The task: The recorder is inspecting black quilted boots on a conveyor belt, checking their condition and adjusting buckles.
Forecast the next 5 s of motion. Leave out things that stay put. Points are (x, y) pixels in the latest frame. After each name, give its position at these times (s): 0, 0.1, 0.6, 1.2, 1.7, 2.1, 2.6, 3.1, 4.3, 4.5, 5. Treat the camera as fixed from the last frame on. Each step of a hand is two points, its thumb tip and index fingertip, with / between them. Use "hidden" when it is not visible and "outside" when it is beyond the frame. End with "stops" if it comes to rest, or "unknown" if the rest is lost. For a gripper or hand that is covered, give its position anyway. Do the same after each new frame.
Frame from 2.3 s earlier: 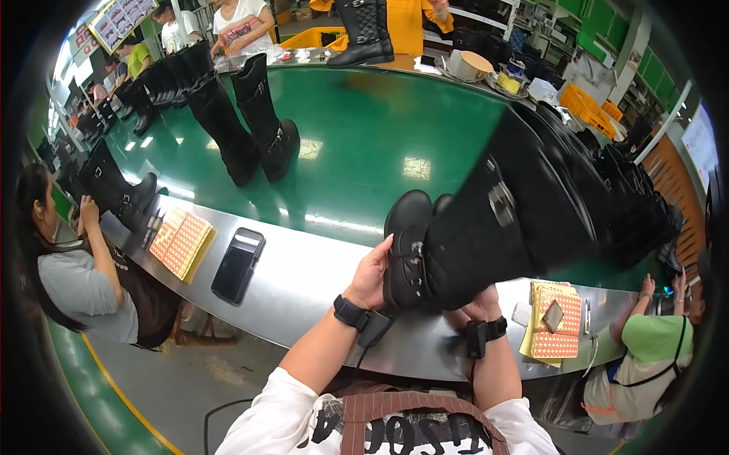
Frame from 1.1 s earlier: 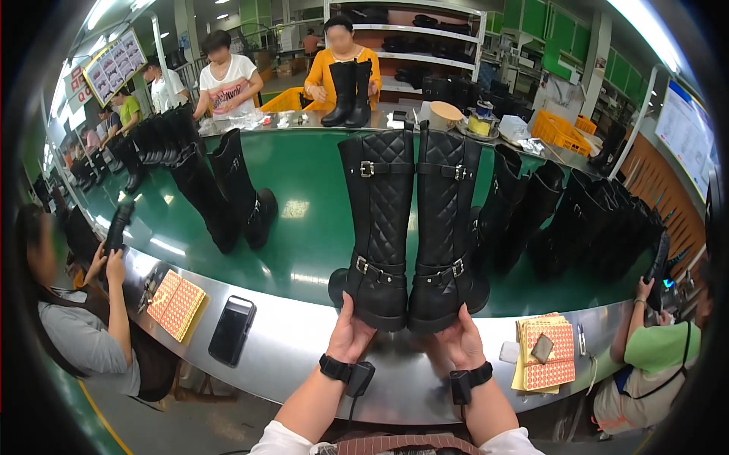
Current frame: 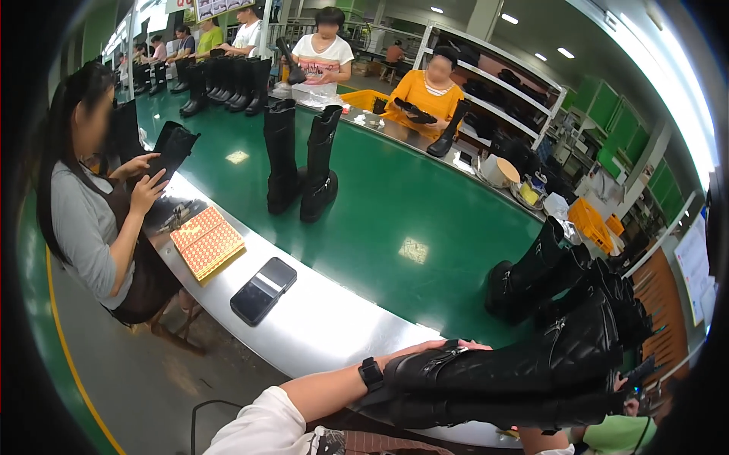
black quilted tall boot: (501, 362) (500, 349) (496, 222) (496, 219) (496, 187) (490, 193) stops
black quilted tall boot: (501, 407) (499, 387) (480, 213) (471, 208) (476, 179) (471, 183) stops
black quilted tall boot: (524, 273) (524, 273) (524, 273) (524, 273) (524, 273) (524, 273) (518, 270) (515, 269) (414, 307) (438, 325) (419, 361)
black quilted tall boot: (549, 284) (549, 284) (549, 284) (549, 284) (549, 284) (549, 284) (542, 280) (544, 265) (555, 369) stops
left hand: (444, 341)/(460, 352) (428, 328)/(444, 337) (385, 303)/(389, 303) (387, 309)/(391, 306) (386, 317)/(391, 317) (386, 311)/(392, 312) (392, 307)/(397, 310) (393, 307)/(397, 310) (414, 357)/(410, 333) (411, 361)/(360, 294) (377, 441)/(398, 433)
right hand: (477, 374)/(472, 340) (478, 388)/(477, 338) (458, 244)/(488, 234) (444, 267)/(448, 249) (455, 225)/(462, 208) (444, 287)/(448, 263) (548, 257)/(566, 242) (535, 251)/(553, 249) (558, 380)/(574, 357) (537, 399)/(557, 384) (449, 314)/(435, 323)

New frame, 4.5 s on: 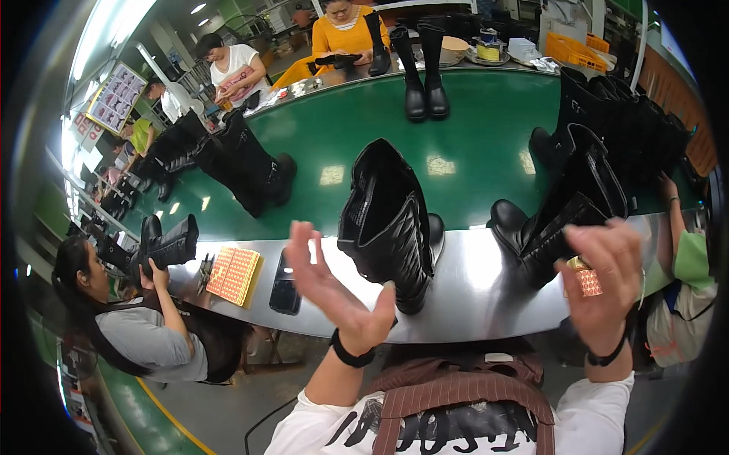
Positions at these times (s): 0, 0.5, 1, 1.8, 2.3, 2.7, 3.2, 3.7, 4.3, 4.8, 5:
black quilted tall boot: (387, 227) (394, 272) (385, 270) (379, 248) (385, 236) (384, 237) (370, 228) stops
black quilted tall boot: (555, 210) (555, 210) (555, 210) (555, 210) (555, 210) (555, 210) (570, 213) (560, 211) (566, 198) (564, 200) (562, 203)
small black strip: hidden hidden hidden hidden hidden hidden hidden hidden hidden (523, 223) (538, 254)
left hand: (387, 276)/(288, 240) (389, 372)/(397, 357) (365, 363)/(370, 350) (426, 311)/(419, 297) (426, 306)/(417, 290) (427, 297)/(404, 276) (468, 290)/(459, 265) (523, 237)/(519, 197) (528, 173)/(520, 191) (513, 189)/(507, 202) (512, 191)/(507, 205)
right hand: (562, 261)/(574, 232) (420, 209)/(420, 225) (425, 208)/(412, 224) (436, 297)/(443, 304) (428, 255)/(426, 287) (444, 287)/(438, 267) (607, 275)/(599, 266) (608, 276)/(612, 254) (537, 260)/(548, 241) (522, 237)/(529, 230) (526, 268)/(538, 259)

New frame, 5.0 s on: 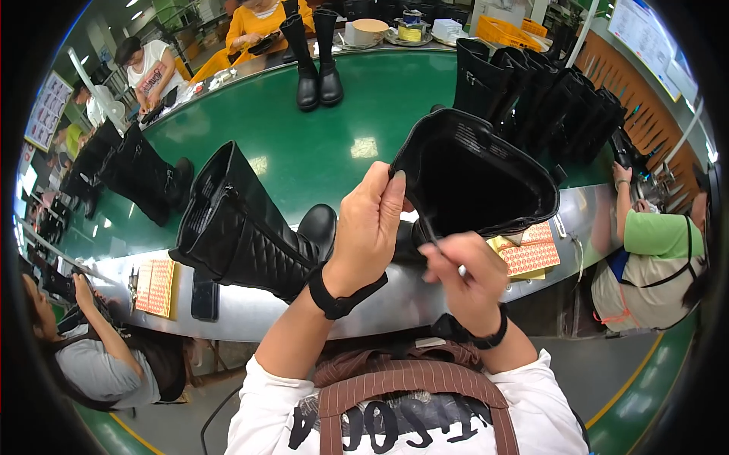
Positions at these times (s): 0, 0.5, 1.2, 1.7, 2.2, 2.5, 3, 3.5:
black quilted tall boot: (467, 184) (467, 191) (477, 197) (478, 197) (476, 195) (475, 196) (473, 195) (479, 192)
left hand: (400, 177)/(397, 192) (394, 185)/(384, 201) (377, 204)/(380, 207) (426, 266)/(422, 274) (448, 240)/(448, 257) (457, 234)/(457, 251) (458, 231)/(459, 250) (464, 232)/(465, 250)
right hand: (426, 260)/(438, 251) (557, 177)/(576, 138) (513, 261)/(551, 192) (447, 261)/(449, 246) (443, 274)/(446, 242) (492, 216)/(534, 194) (488, 199)/(562, 155) (451, 272)/(453, 241)

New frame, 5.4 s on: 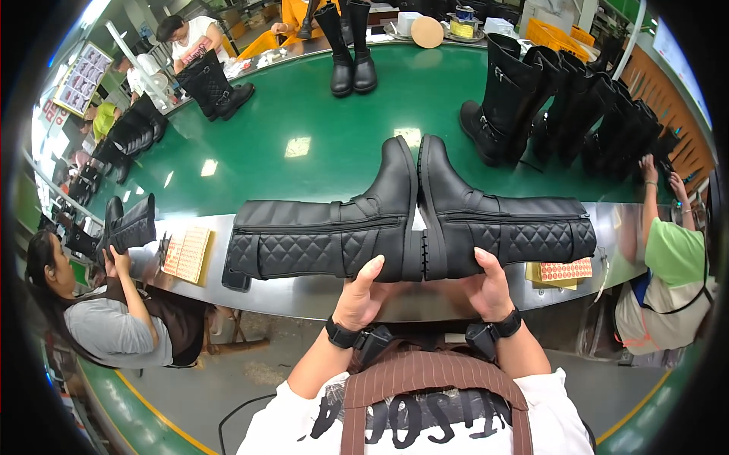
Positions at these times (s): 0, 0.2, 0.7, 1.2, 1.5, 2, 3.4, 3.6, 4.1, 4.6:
black quilted tall boot: (336, 233) (333, 226) (422, 227) (405, 229) (416, 131) (378, 110) (381, 130) (418, 158) (400, 83) (417, 38)
black quilted tall boot: (501, 231) (505, 222) (547, 219) (476, 218) (480, 114) (439, 103) (427, 134) (445, 192) (371, 91) (387, 44)
left hand: (380, 258)/(395, 240) (382, 258)/(394, 239) (374, 194)/(392, 184) (375, 184)/(400, 182) (376, 183)/(402, 178) (361, 182)/(385, 173) (389, 185)/(418, 174) (421, 219)/(445, 205) (341, 198)/(352, 195) (356, 207)/(364, 205)
right hand: (479, 250)/(451, 244) (479, 256)/(449, 248) (427, 194)/(429, 168) (465, 196)/(440, 184) (472, 176)/(441, 174) (478, 179)/(455, 174) (468, 232)/(463, 162) (471, 242)/(440, 207) (408, 111)/(424, 97) (410, 97)/(412, 72)

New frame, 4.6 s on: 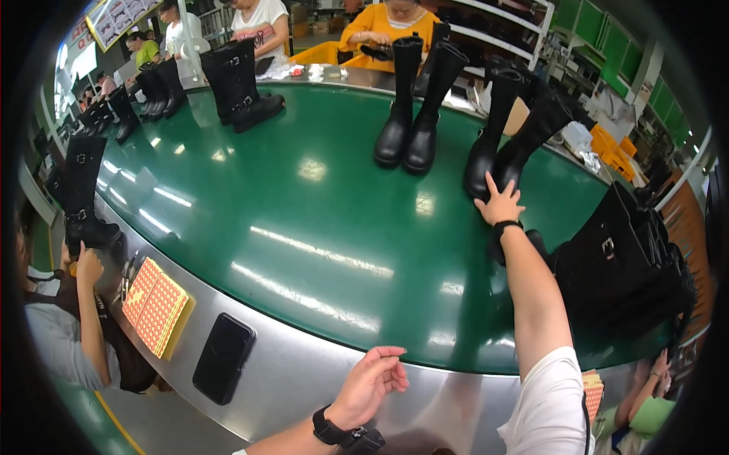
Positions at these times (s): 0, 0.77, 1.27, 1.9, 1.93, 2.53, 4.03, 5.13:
black quilted tall boot: (429, 111) (429, 111) (429, 111) (429, 111) (428, 115) (480, 169) outside (424, 118)
black quilted tall boot: (490, 134) (519, 142) stops
left hand: (390, 357)/(400, 351) (392, 340)/(403, 339) (420, 319)/(424, 312) (398, 151)/(390, 158) (395, 149)/(389, 155) (414, 214)/(406, 216) (388, 402)/(397, 371) (411, 164)/(390, 153)
right hand: (476, 201)/(490, 170) (463, 354)/(466, 329) (455, 402)/(449, 389) (501, 386)/(486, 382) (501, 388)/(486, 384) (487, 389)/(473, 384) (424, 428)/(436, 399) (507, 388)/(503, 384)

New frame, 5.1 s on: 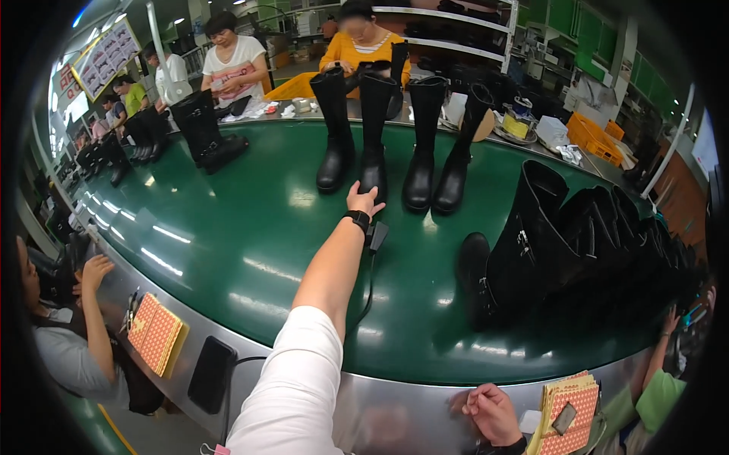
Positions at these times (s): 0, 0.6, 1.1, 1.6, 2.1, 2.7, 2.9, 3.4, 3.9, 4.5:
black quilted tall boot: (518, 250) (518, 250) (518, 250) (489, 280) (290, 249) (247, 311) (226, 328) stops
black quilted tall boot: (569, 256) (569, 256) (569, 256) (537, 263) (346, 211) (295, 277) (296, 297) stops
black quilted tall boot: hidden (605, 277) (605, 277) (605, 277) (605, 277) (605, 277) (605, 277) (584, 269) (472, 433) outside
black quilted tall boot: hidden (637, 305) (637, 305) (637, 305) (637, 305) (637, 305) (637, 305) (606, 285) (547, 454) (585, 440)
left hand: (375, 183)/(356, 174) (376, 189)/(376, 179) (588, 293)/(602, 217) (531, 207)/(516, 191) (305, 158)/(279, 150) (266, 261)/(235, 213) (296, 339)/(263, 302) (359, 430)/(354, 419) (462, 453)/(449, 415) unknown
right hand: (480, 396)/(476, 393) (472, 390)/(466, 385) (460, 381)/(454, 377) (457, 382)/(450, 378) (457, 382)/(451, 378) (517, 390)/(533, 365) (612, 276)/(641, 228) (595, 254)/(611, 237) outside unknown

